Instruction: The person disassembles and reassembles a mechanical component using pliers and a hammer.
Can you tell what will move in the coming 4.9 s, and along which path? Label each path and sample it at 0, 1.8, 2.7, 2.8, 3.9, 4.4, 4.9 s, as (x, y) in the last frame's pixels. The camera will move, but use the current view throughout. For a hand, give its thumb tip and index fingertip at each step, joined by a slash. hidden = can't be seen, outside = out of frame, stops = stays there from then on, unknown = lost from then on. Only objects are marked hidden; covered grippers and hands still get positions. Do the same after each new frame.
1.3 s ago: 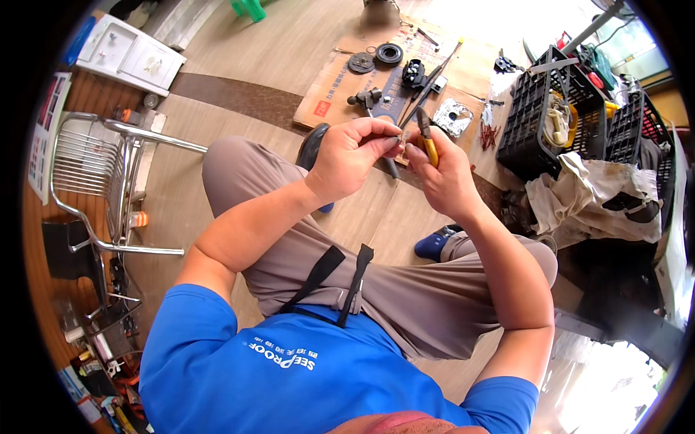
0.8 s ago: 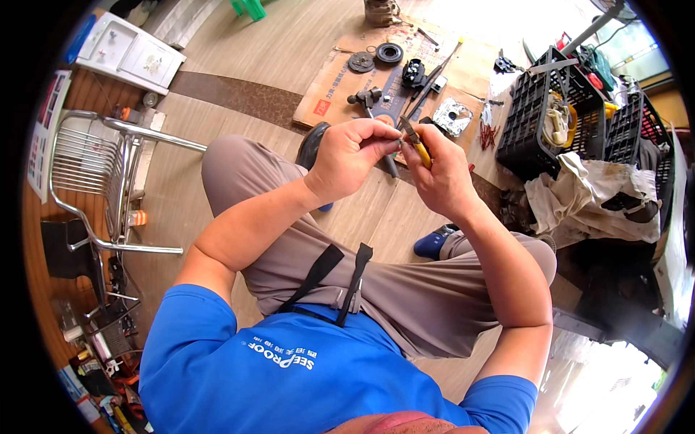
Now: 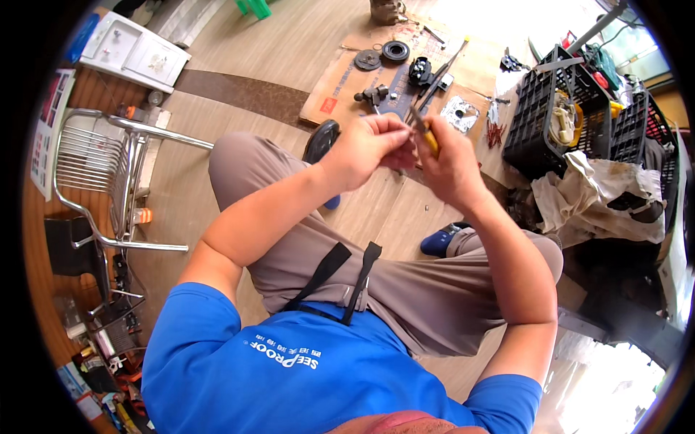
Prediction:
yellow-handled pliers: (425, 130) hidden (444, 158) (443, 158) (432, 158) stops
small dark metal component: (413, 130) hidden (404, 142) (405, 142) (407, 148) stops
left hand: (403, 131)/(411, 135) (403, 208)/(399, 202) (401, 149)/(408, 145) stops
right hand: (417, 141)/(421, 125) (611, 153)/(584, 136) (440, 171)/(451, 146) (440, 170)/(451, 145) (432, 171)/(442, 144) stops

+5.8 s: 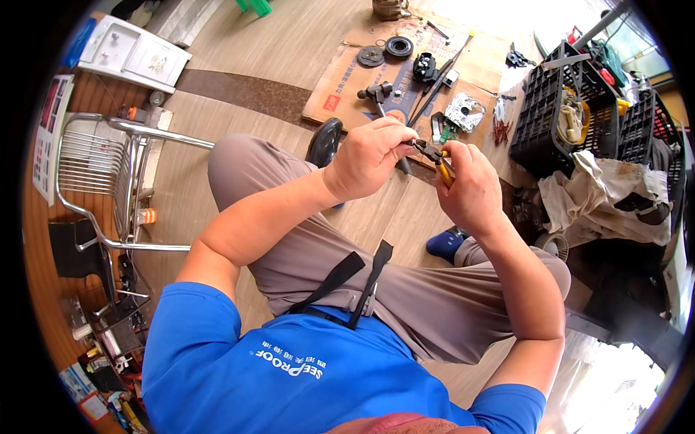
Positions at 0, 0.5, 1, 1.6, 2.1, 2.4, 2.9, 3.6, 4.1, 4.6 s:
yellow-handled pliers: (437, 158) (438, 160) (454, 155) (469, 134) (452, 133) (441, 134) (436, 134) (439, 134) (442, 128) (433, 135)
small dark metal component: (413, 142) (417, 140) (408, 132) (406, 127) (423, 148) (427, 147) (418, 141) (422, 143) (412, 134) (402, 123)
left hand: (408, 146)/(415, 136) (411, 145)/(415, 136) (408, 135)/(412, 129) (404, 135)/(411, 125) (419, 151)/(424, 140) (421, 149)/(426, 136) (411, 136)/(417, 138) (417, 142)/(424, 154) (404, 131)/(414, 146) (392, 116)/(406, 130)
right hand: (439, 171)/(447, 151) (441, 179)/(446, 152) (450, 161)/(458, 140) (468, 147)/(475, 135) (431, 140)/(428, 147) (426, 144)/(417, 149) (421, 145)/(419, 153) (426, 141)/(428, 141) (427, 138)/(432, 138) (438, 151)/(447, 128)

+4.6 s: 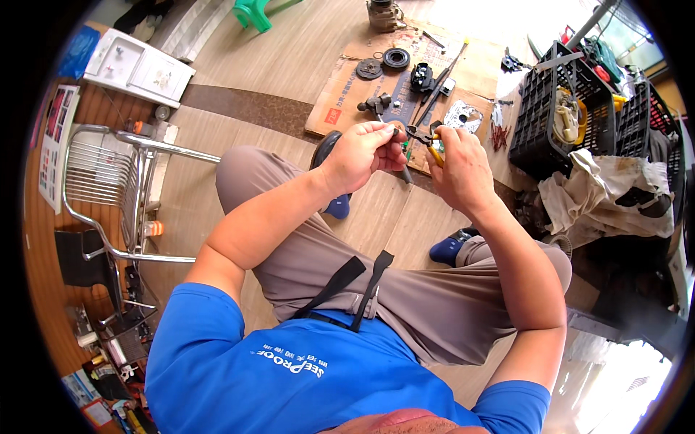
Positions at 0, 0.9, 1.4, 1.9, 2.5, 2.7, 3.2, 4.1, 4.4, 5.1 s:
left hand: (388, 126)/(402, 138) (389, 126)/(402, 139) (389, 124)/(404, 138) (387, 124)/(402, 143) (395, 133)/(402, 151) (394, 132)/(401, 152) (387, 125)/(396, 153) (389, 130)/(397, 152) (390, 131)/(397, 153) (393, 133)/(395, 158)
right hand: (434, 158)/(441, 135) (417, 159)/(429, 156) (417, 158)/(429, 156) (426, 159)/(436, 139) (431, 157)/(440, 131) stops

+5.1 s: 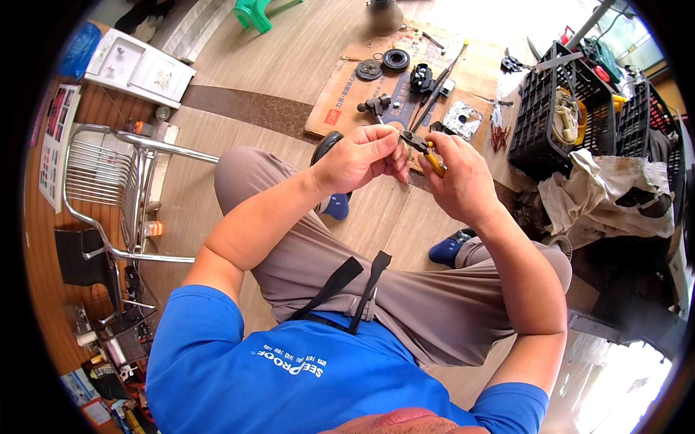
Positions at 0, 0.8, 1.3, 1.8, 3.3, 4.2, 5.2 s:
yellow-handled pliers: (426, 150) (427, 150) (420, 154) (422, 155) (426, 140) (448, 135) (430, 136)
right hand: (425, 165)/(431, 136) (426, 162)/(435, 137) (416, 168)/(425, 164) (416, 168)/(424, 163) (449, 147)/(442, 118) (448, 145)/(452, 129) (433, 150)/(442, 134)

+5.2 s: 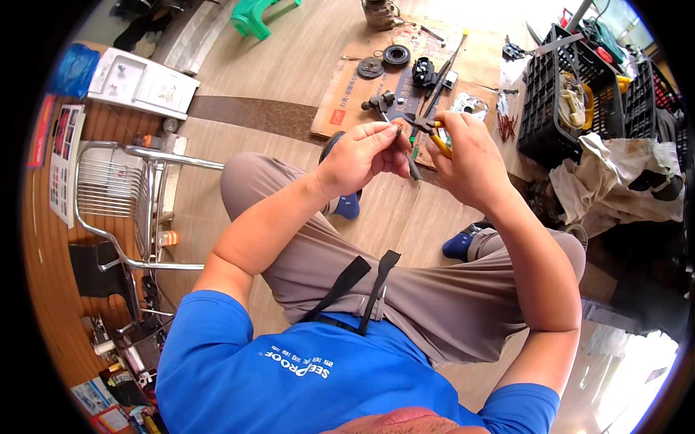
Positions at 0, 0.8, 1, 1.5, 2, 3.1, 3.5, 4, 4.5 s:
yellow-handled pliers: (430, 128) (426, 133) (425, 133) (423, 139) (427, 139) (421, 144) (418, 139) (425, 140) (425, 138)
small dark metal component: (396, 128) (397, 124) (396, 125) (395, 124) (391, 127) (389, 131) (387, 125) (386, 127) (384, 121)
left hand: (391, 129)/(407, 147) (389, 126)/(403, 141) (390, 125)/(404, 142) (390, 126)/(401, 144) (382, 123)/(397, 141) (378, 123)/(382, 150) (377, 119)/(397, 133) (378, 118)/(394, 136) (373, 112)/(390, 132)
right hand: (433, 142)/(442, 125) (436, 145)/(443, 122) (434, 145)/(442, 121) (427, 151)/(435, 138) (424, 156)/(432, 135) (417, 158)/(426, 130) (416, 154)/(427, 129) (419, 155)/(425, 129) (424, 152)/(431, 127)

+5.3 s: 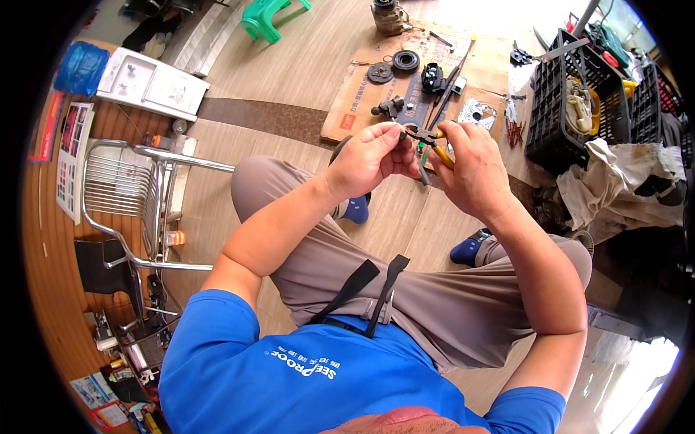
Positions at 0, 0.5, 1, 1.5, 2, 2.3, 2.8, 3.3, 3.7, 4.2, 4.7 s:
yellow-handled pliers: (431, 142) (436, 142) (431, 143) (434, 146) (436, 143) (433, 144) (433, 145) (437, 138) (489, 168) (484, 163) (477, 156)
small dark metal component: (403, 133) (406, 134) (402, 130) (393, 130) (400, 135) (399, 137) (401, 137) (395, 133) (379, 111) (373, 119) (367, 117)
left hand: (393, 125)/(406, 143) (395, 126)/(406, 145) (393, 125)/(405, 144) (386, 121)/(398, 140) (391, 125)/(405, 143) (391, 126)/(404, 144) (393, 126)/(404, 145) (389, 124)/(402, 140) (367, 105)/(389, 113) (365, 114)/(381, 127) (359, 109)/(375, 120)
right hand: (436, 156)/(444, 128) (437, 153)/(447, 130) (437, 156)/(444, 139) (436, 159)/(440, 135) (437, 156)/(446, 131) (436, 157)/(445, 128) (435, 155)/(445, 128) (440, 150)/(451, 131) (491, 174)/(501, 168) (460, 168)/(473, 161) (406, 120)/(405, 123)

